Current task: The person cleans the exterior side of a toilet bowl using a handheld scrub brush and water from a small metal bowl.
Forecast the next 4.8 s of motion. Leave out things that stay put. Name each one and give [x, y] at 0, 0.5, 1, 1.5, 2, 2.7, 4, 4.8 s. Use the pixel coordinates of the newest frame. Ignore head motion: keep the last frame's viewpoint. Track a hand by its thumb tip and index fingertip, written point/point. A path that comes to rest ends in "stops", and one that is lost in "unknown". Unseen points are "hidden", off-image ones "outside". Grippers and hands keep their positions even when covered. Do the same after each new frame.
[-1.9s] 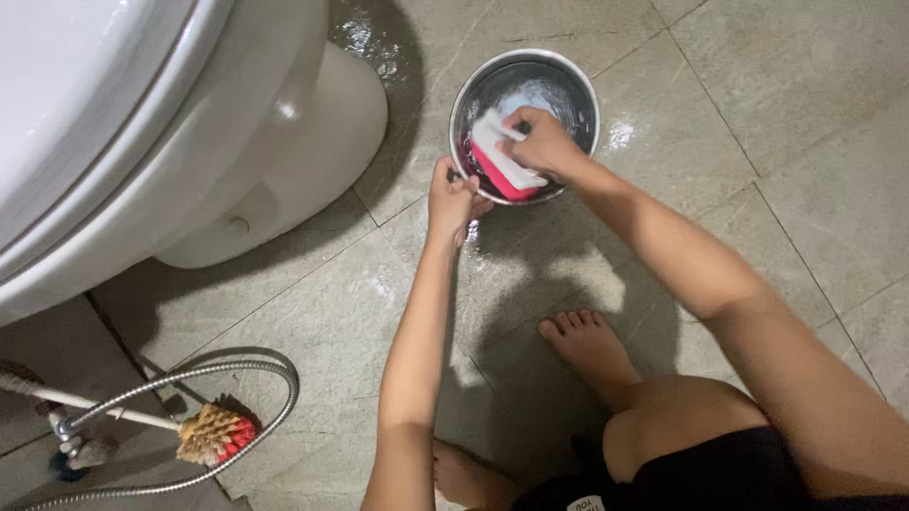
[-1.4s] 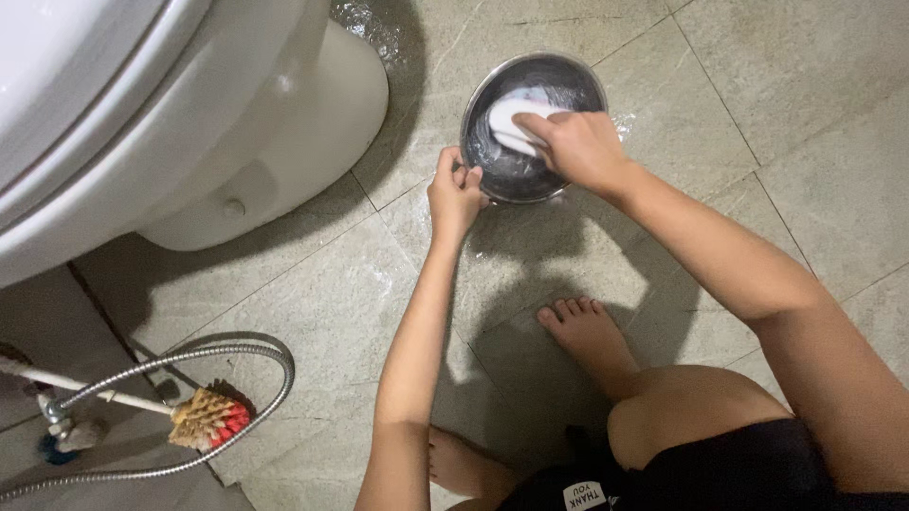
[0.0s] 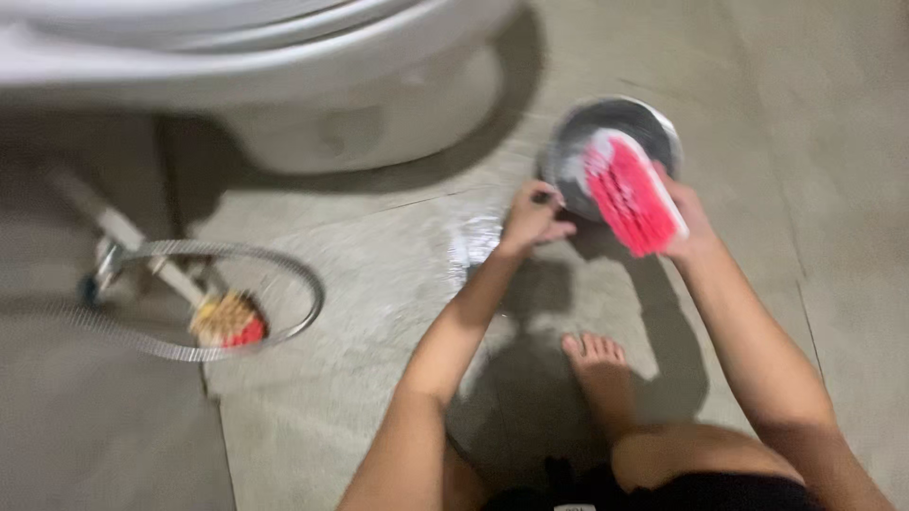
white scrub brush with pink-red bristles: [633, 193] [373, 161] [368, 120] [295, 138] [350, 124] [368, 119] [291, 144] [335, 151]
left hand: [557, 198]/[550, 188] [307, 211]/[310, 203] [323, 228]/[327, 219] [287, 226]/[295, 222] [264, 214]/[272, 207] [301, 210]/[303, 198] [268, 211]/[274, 202] [228, 216]/[235, 206]
right hand: [657, 167]/[623, 165] [355, 146]/[373, 145] [334, 125]/[347, 123] [282, 146]/[298, 125] [338, 135]/[351, 119] [359, 138]/[370, 127] [285, 150]/[291, 142] [318, 163]/[327, 158]

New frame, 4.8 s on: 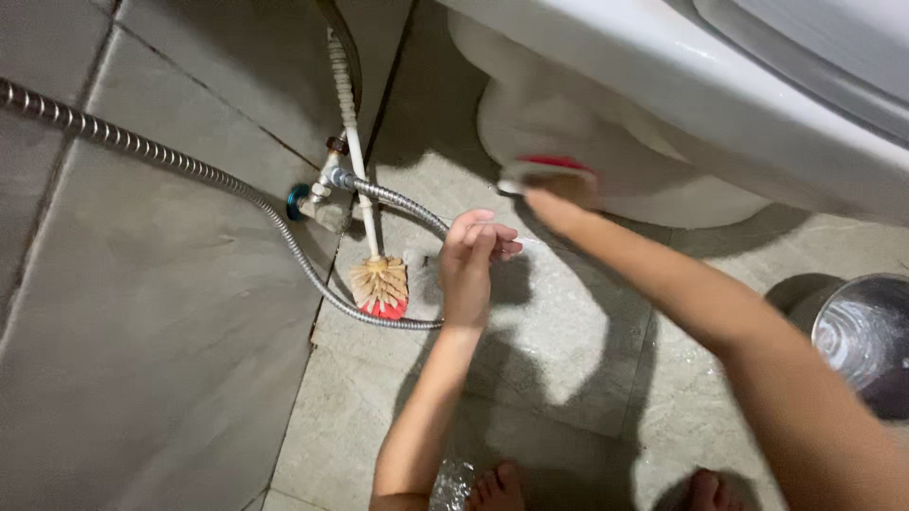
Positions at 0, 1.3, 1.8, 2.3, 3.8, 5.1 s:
white scrub brush with pink-red bristles: [548, 176] [570, 125] [581, 123] [622, 172] [749, 250] [622, 217]
left hand: [486, 231]/[491, 220] [502, 245]/[505, 229] [479, 246]/[483, 232] [497, 248]/[501, 231] [481, 264]/[482, 246] [479, 291]/[483, 273]
right hand: [527, 179]/[532, 176] [560, 125]/[572, 114] [576, 146]/[579, 124] [585, 164]/[598, 156] [727, 265]/[735, 249] [618, 217]/[616, 208]

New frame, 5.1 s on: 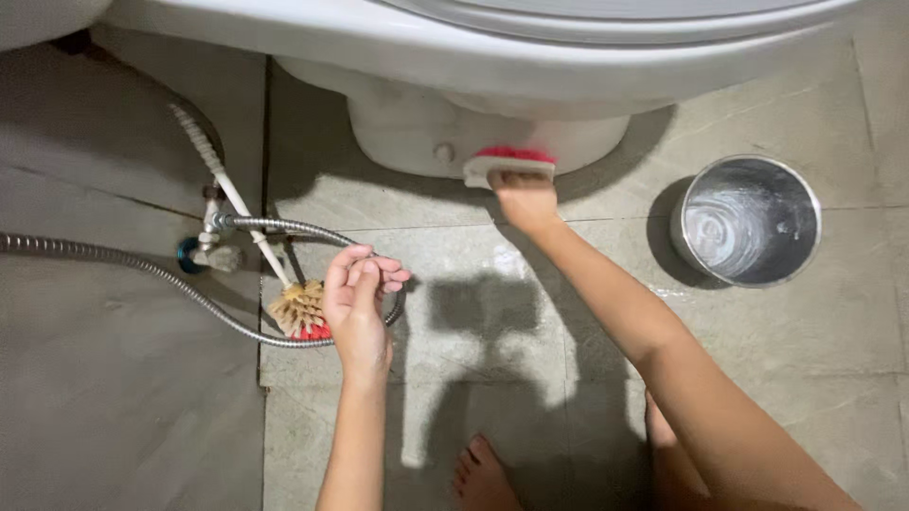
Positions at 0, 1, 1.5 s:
white scrub brush with pink-red bristles: [508, 168] [497, 200] [483, 152]
left hand: [367, 263]/[368, 246] [472, 227]/[473, 211] [481, 168]/[482, 163]
right hand: [504, 168]/[501, 161] [492, 186]/[507, 167] [496, 205]/[484, 161]

